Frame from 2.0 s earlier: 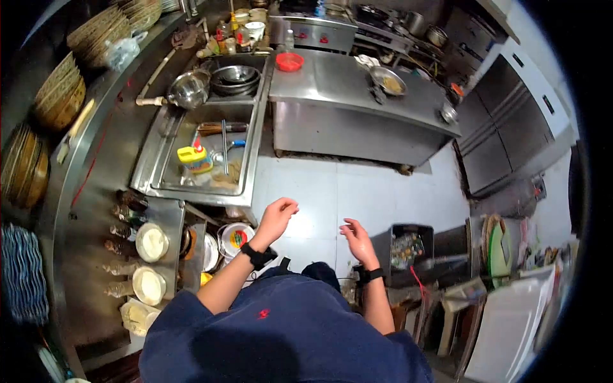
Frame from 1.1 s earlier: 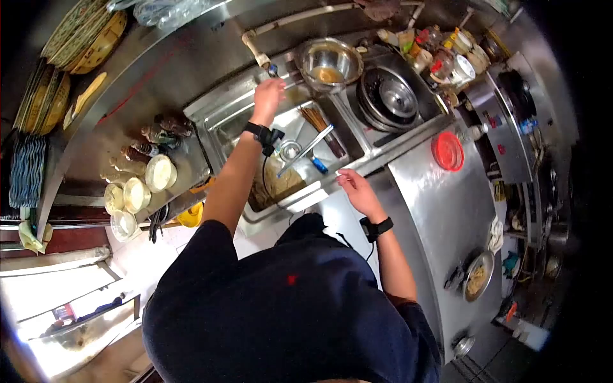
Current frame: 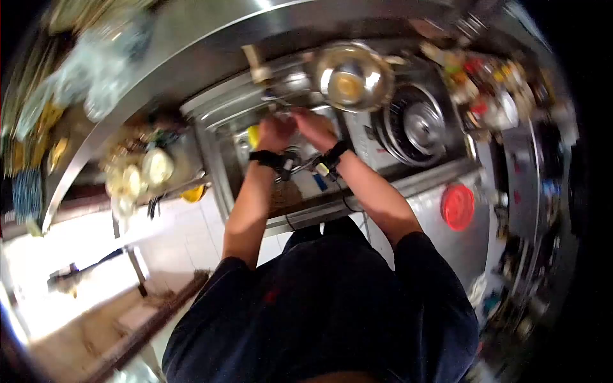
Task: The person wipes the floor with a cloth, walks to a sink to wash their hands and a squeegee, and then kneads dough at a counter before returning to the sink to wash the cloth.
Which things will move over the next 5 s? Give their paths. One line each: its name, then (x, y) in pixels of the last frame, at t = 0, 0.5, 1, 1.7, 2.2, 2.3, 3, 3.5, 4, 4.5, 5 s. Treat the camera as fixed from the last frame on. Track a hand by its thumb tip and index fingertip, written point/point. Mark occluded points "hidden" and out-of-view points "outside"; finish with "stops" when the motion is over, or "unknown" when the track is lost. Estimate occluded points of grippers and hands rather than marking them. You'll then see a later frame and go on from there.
white cloth: (477, 289) (477, 289) (476, 290) (412, 260) (293, 157) (289, 143) (282, 125) (289, 136) (286, 144) (266, 177) (278, 187)
left hand: (290, 122)/(293, 118) (274, 114)/(286, 115) (291, 159)/(288, 157) (381, 225)/(380, 221) (281, 152)/(284, 135) (275, 137)/(279, 122) (266, 115)/(271, 111) (282, 123)/(283, 115) (272, 139)/(266, 133) (252, 171)/(255, 167) (279, 175)/(277, 175)
right hand: (294, 115)/(289, 118) (448, 239)/(448, 238) (479, 280)/(479, 290) (408, 262)/(409, 257) (306, 161)/(312, 144) (296, 137)/(297, 125) (286, 112)/(283, 110) (288, 126)/(284, 118) (299, 120)/(300, 99) (281, 151)/(283, 131) (278, 179)/(282, 173)

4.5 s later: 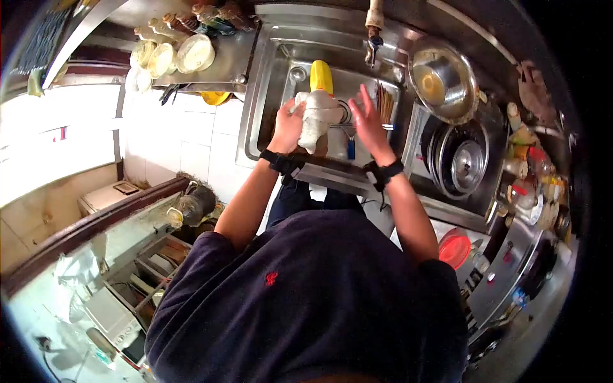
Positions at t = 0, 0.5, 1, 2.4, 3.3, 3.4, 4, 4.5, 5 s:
white cloth: (317, 117) (325, 134) (329, 140) (355, 103) (362, 116) (368, 123) (363, 224) (415, 328) (412, 336)
left hand: (305, 103)/(309, 101) (326, 123)/(322, 121) (328, 124)/(327, 122) (330, 83)/(321, 62) (319, 82)/(307, 63) (321, 85)/(313, 68) (357, 152)/(361, 153) (423, 277)/(422, 276) (411, 288)/(409, 284)
right hand: (350, 102)/(360, 84) (321, 126)/(327, 122) (326, 126)/(328, 124) (345, 101)/(346, 96) (356, 115)/(354, 110) (363, 122)/(360, 116) (393, 195)/(384, 175) (409, 296)/(412, 288) (404, 316)/(407, 314)

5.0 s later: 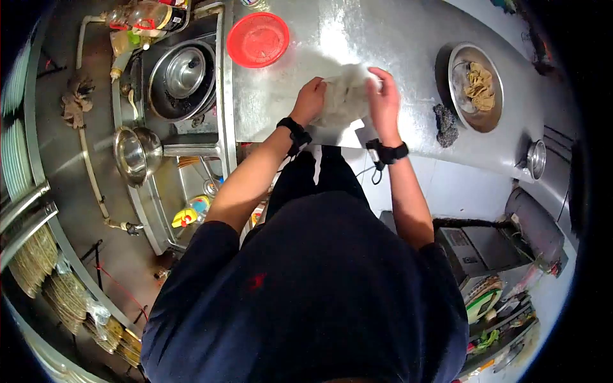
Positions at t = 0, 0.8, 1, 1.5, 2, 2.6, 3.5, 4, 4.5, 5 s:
white cloth: (345, 96) (348, 100) (368, 94) (387, 63) (374, 90) (373, 78) (339, 87) (303, 76) (288, 100) (300, 91)
left hand: (325, 82)/(327, 83) (347, 92)/(356, 80) (355, 90)/(370, 82) outside (351, 123)/(358, 110) (369, 102)/(373, 75) (336, 78)/(331, 69) (291, 63)/(292, 59) (279, 88)/(282, 89) (297, 85)/(303, 85)
right hand: (368, 83)/(366, 75) (373, 103)/(372, 88) (365, 109)/(369, 85) (439, 67)/(444, 50) (391, 121)/(390, 102) (390, 83)/(386, 80) (343, 72)/(341, 67) (320, 67)/(322, 62) (295, 84)/(298, 85) (305, 90)/(309, 83)

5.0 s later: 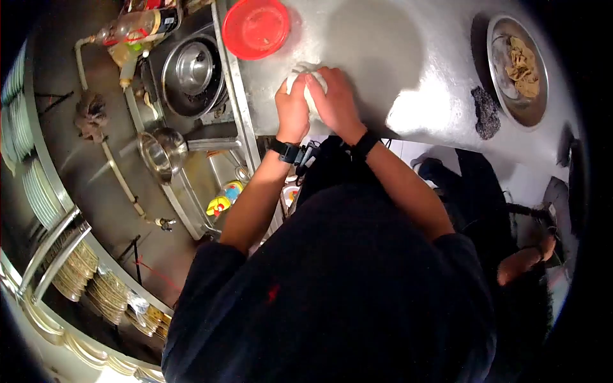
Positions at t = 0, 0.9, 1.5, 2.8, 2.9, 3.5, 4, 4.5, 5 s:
white cloth: (306, 84) (315, 76) (354, 107) (230, 159) (215, 193) (213, 218) (215, 218) (219, 209) (207, 212)
left hand: (301, 77)/(309, 76) (287, 105)/(286, 97) (260, 137)/(261, 133) (230, 186)/(237, 175) (209, 206)/(214, 190) (211, 222)/(214, 214) (203, 224)/(210, 216) (210, 212)/(216, 209) (204, 217)/(202, 215)
right hand: (311, 83)/(316, 73) (289, 76)/(300, 52) (343, 110)/(365, 101) (227, 161)/(224, 149) (214, 192)/(210, 181) (207, 223)/(212, 213) (207, 212)/(209, 209) (211, 206)/(217, 202) (206, 211)/(204, 208)

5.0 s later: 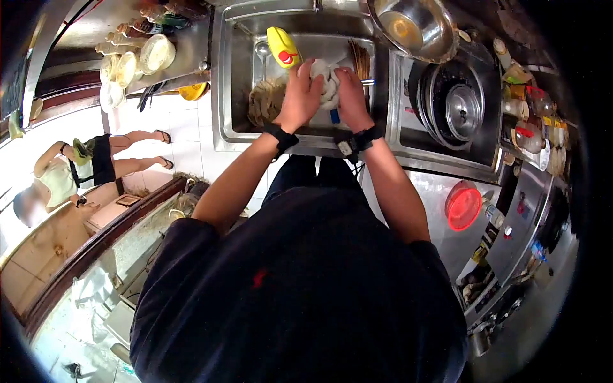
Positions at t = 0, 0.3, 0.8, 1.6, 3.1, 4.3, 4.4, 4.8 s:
white cloth: (326, 83) (322, 79) (326, 85) (324, 79) (330, 95) (328, 74) (334, 82) (335, 78)
left hand: (321, 79)/(317, 67) (322, 69)/(326, 71) (323, 66)/(321, 72) (324, 63)/(323, 67) (323, 70)/(319, 74) (328, 60)/(329, 52) (327, 62)/(330, 52) (330, 58)/(328, 57)
right hand: (328, 83)/(327, 73) (327, 73)/(329, 70) (337, 67)/(330, 73) (331, 61)/(333, 67) (332, 80)/(332, 65) (333, 67)/(331, 56) (338, 61)/(336, 49) (332, 70)/(335, 60)

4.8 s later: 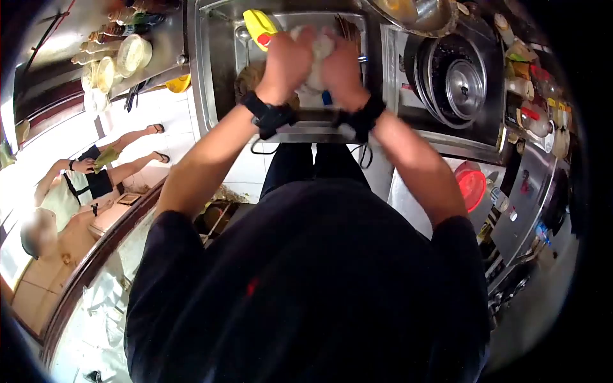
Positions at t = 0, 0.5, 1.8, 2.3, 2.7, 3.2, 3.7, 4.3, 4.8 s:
white cloth: (318, 59) (316, 57) (316, 64) (316, 88) (308, 83) (299, 77) (308, 75) (312, 78) (314, 89)
left hand: (310, 38)/(308, 37) (294, 20)/(299, 40) (279, 49)/(299, 36) (301, 53)/(303, 56) (302, 40)/(303, 54) (298, 38)/(301, 55) (312, 41)/(306, 50) (308, 58)/(301, 53) (302, 39)/(305, 55)
right hand: (315, 51)/(317, 39) (322, 31)/(328, 32) (350, 21)/(334, 23) (316, 42)/(317, 46) (315, 45)/(313, 48) (304, 47)/(303, 50) (315, 46)/(308, 46) (318, 41)/(322, 44) (317, 51)/(316, 53)

